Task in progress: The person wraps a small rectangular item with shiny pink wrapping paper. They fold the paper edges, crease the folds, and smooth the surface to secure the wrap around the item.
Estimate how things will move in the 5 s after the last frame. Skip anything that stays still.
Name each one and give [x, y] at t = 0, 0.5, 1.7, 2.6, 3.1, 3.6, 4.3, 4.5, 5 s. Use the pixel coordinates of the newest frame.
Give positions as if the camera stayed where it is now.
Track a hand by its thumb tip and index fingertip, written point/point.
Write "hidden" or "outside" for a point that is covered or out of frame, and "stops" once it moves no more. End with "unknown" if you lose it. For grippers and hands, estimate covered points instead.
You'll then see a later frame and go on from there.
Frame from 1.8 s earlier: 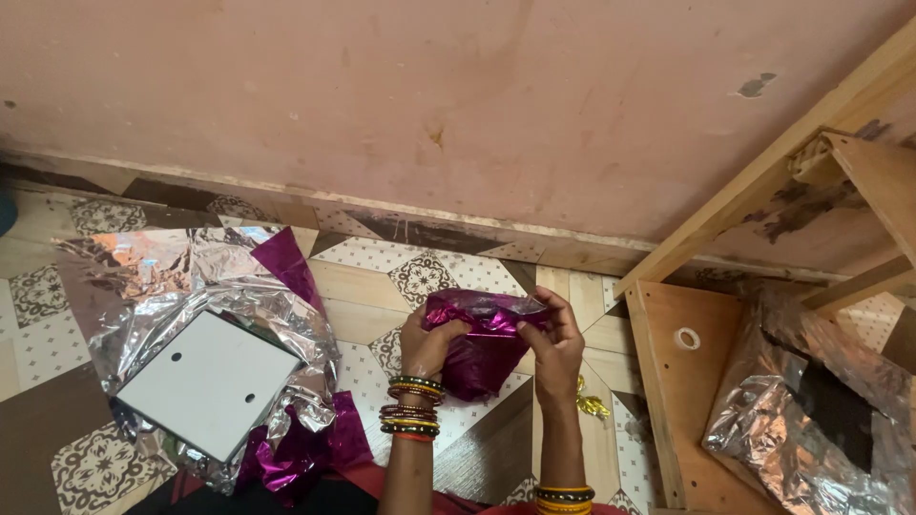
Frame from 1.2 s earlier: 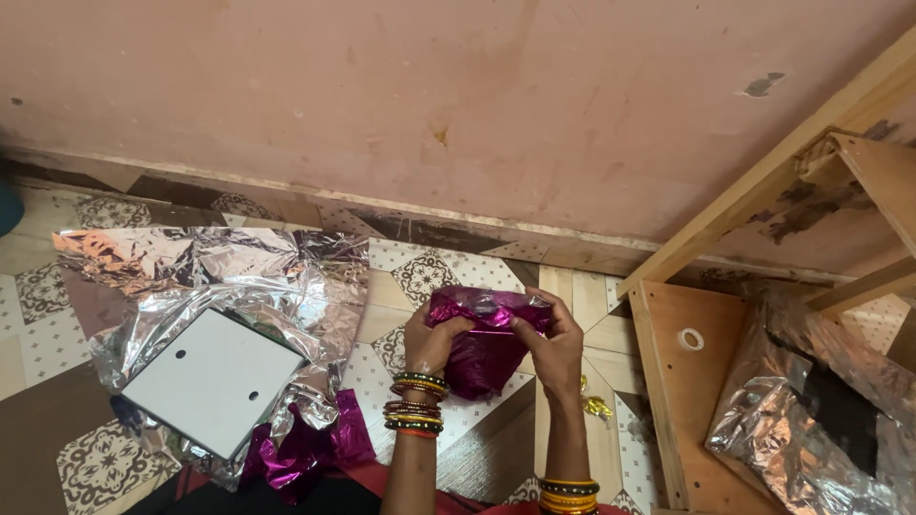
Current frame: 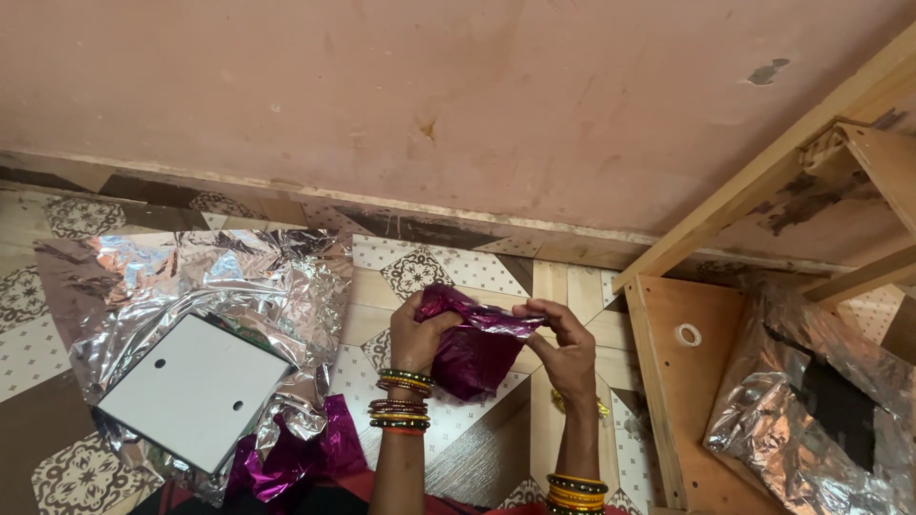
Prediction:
left hand: [457, 318]/[452, 299] [459, 322]/[453, 303] [417, 312]/[410, 277] [435, 311]/[437, 311] [420, 328]/[426, 326] [418, 330]/[426, 329] [435, 320]/[412, 300] [439, 318]/[431, 297] [434, 310]/[433, 293]
right hand: [522, 333]/[527, 301] [521, 335]/[519, 313] [521, 330]/[519, 317] stops

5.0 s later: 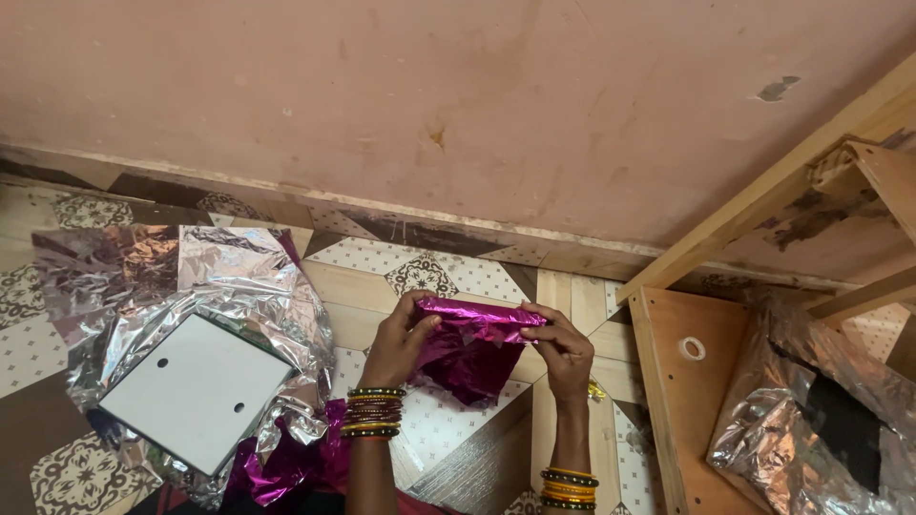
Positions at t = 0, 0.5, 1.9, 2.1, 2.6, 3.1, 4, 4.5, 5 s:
shiny pink foil-wrapped package: [471, 351] [470, 348] [448, 409] stops
left hand: [437, 316]/[437, 300] [434, 316]/[433, 295] [403, 355]/[405, 352] [404, 339]/[402, 326] [426, 353]/[427, 350] [434, 359]/[433, 349] stops
right hand: [530, 335]/[524, 329] [537, 335]/[523, 327] [480, 337]/[482, 330] [481, 345]/[472, 338] [474, 350]/[465, 345] [453, 358]/[446, 345] [446, 344]/[449, 341] [455, 336]/[456, 336] [446, 347]/[446, 342]

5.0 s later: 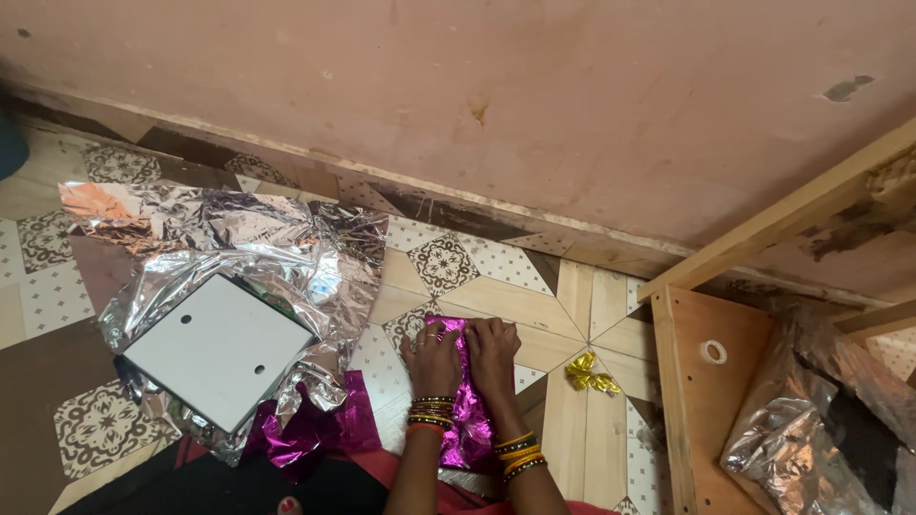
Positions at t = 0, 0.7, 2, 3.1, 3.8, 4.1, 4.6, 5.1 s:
left hand: [453, 343]/[454, 331] [452, 344]/[454, 331] [464, 334]/[453, 330] [479, 331]/[445, 321] [476, 333]/[442, 323] [474, 332]/[442, 325] [472, 332]/[443, 325] [468, 324]/[446, 323]
right hand: [468, 331]/[469, 326] [467, 341]/[465, 333] [502, 336]/[497, 318] [494, 335]/[497, 333] [486, 339]/[485, 335] [487, 339]/[484, 335] [485, 335]/[484, 330] [506, 335]/[509, 318]

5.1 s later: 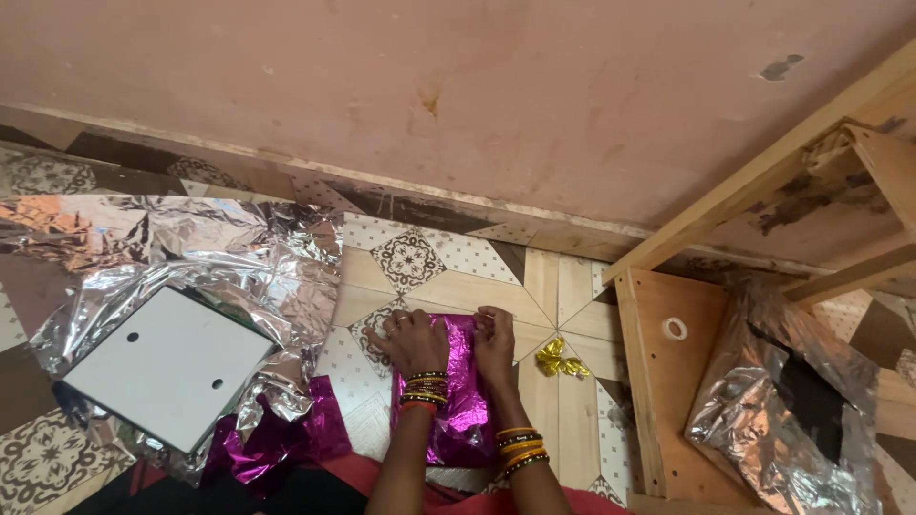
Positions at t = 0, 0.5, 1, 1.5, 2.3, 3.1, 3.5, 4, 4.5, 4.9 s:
left hand: [440, 320]/[418, 320] [452, 340]/[463, 321] [464, 344]/[462, 321] [463, 346]/[461, 321] [464, 347]/[465, 325] [466, 348]/[469, 326] [469, 349]/[467, 330] [467, 349]/[468, 328] [469, 350]/[470, 327] [451, 330]/[453, 319]
right hand: [479, 328]/[482, 311] [472, 334]/[473, 325] [470, 327]/[472, 321] [475, 322]/[480, 323] [475, 328]/[476, 325] [477, 343]/[477, 334] [503, 330]/[505, 326] [490, 329]/[488, 321] [489, 329]/[487, 323] [493, 321]/[493, 311]

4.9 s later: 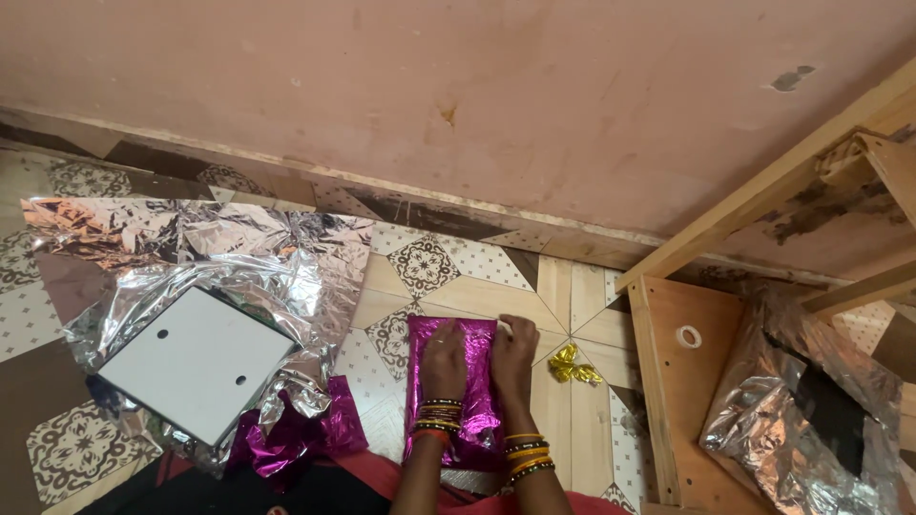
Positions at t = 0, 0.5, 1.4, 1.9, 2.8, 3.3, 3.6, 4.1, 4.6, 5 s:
left hand: [461, 339]/[463, 328] [402, 337]/[401, 328] [411, 349]/[407, 350] [394, 334]/[395, 318] [405, 325]/[413, 315] stops
right hand: [502, 331]/[502, 321] [434, 335]/[432, 328] [459, 402]/[460, 406] [456, 351]/[460, 348] [423, 332]/[419, 322] [409, 324]/[410, 317] stops

